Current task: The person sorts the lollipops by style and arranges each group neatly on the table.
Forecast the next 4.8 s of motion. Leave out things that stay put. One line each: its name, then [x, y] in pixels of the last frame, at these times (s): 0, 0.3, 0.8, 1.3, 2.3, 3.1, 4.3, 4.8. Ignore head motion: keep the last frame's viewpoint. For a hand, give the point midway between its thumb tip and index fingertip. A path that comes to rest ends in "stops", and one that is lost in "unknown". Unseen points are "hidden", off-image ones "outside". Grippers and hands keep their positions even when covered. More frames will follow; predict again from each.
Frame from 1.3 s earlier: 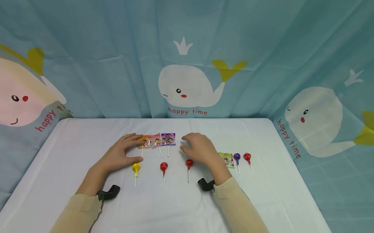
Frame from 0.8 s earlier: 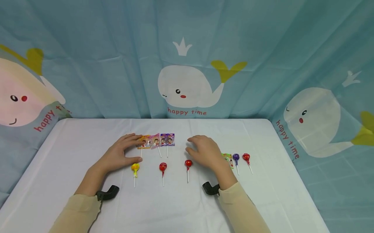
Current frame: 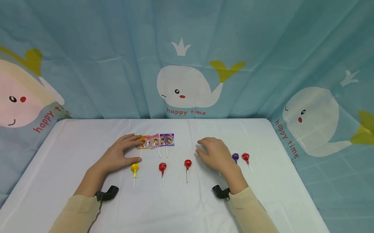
right hand: [194, 147] [198, 148] [203, 149] [211, 149] [217, 154] [219, 161] [219, 160] [218, 158]

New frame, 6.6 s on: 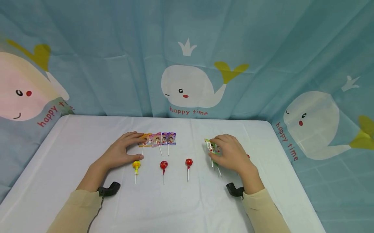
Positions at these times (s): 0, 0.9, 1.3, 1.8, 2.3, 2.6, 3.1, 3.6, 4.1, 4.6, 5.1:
flat lollipop in green wrapper: [212, 146] [207, 144] [204, 142] [200, 140] [195, 139] [192, 138] [189, 137] [186, 137] [183, 137] stops
right hand: [207, 149] [201, 147] [199, 145] [194, 142] [189, 142] [187, 140] [184, 139] [180, 138] [177, 139] stops

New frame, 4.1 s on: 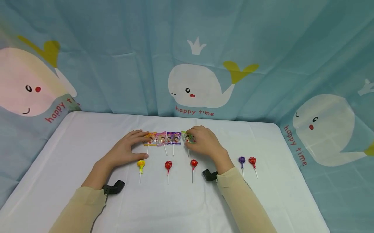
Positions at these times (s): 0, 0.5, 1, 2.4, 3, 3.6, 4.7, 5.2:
left hand: [145, 149] [145, 149] [145, 149] [145, 149] [138, 146] [135, 168] [138, 172] [141, 174]
right hand: [182, 139] [180, 139] [179, 140] [179, 141] [178, 148] [169, 161] [164, 167] [164, 168]

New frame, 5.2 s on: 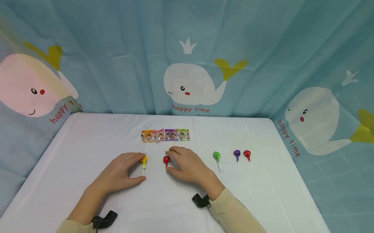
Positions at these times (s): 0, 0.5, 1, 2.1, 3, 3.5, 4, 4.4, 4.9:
yellow round lollipop: [144, 162] [146, 162] [147, 161] [137, 158] stops
red round lollipop: [167, 161] [167, 161] [167, 161] [166, 162] [166, 162] [166, 162] [165, 162] [164, 161] [159, 158]
left hand: [141, 169] [143, 169] [142, 168] [132, 165] stops
right hand: [162, 162] [160, 164] [160, 166] [159, 167] [159, 169] [159, 169] [159, 168] [158, 167] [152, 165]

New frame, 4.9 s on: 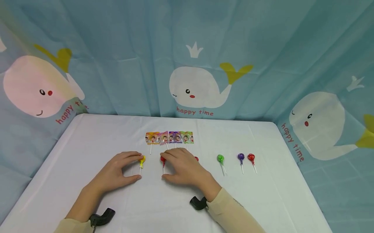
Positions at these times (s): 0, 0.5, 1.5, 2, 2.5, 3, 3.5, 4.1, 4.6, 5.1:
red round lollipop: [163, 160] [156, 160] [150, 160] stops
right hand: [157, 167] [149, 167] [143, 166] [143, 167] [143, 167] [145, 167] [154, 167] [165, 168] [173, 167] [181, 167]

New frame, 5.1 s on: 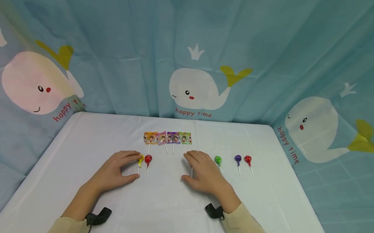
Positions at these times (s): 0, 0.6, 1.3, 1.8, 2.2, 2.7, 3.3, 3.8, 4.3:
red round lollipop: [193, 162] [193, 162] [192, 163] [192, 163] [191, 161] [186, 160] [174, 156] [167, 156] [163, 157]
right hand: [179, 167] [185, 169] [186, 169] [186, 169] [186, 168] [180, 167] [169, 162] [161, 163] [157, 164]

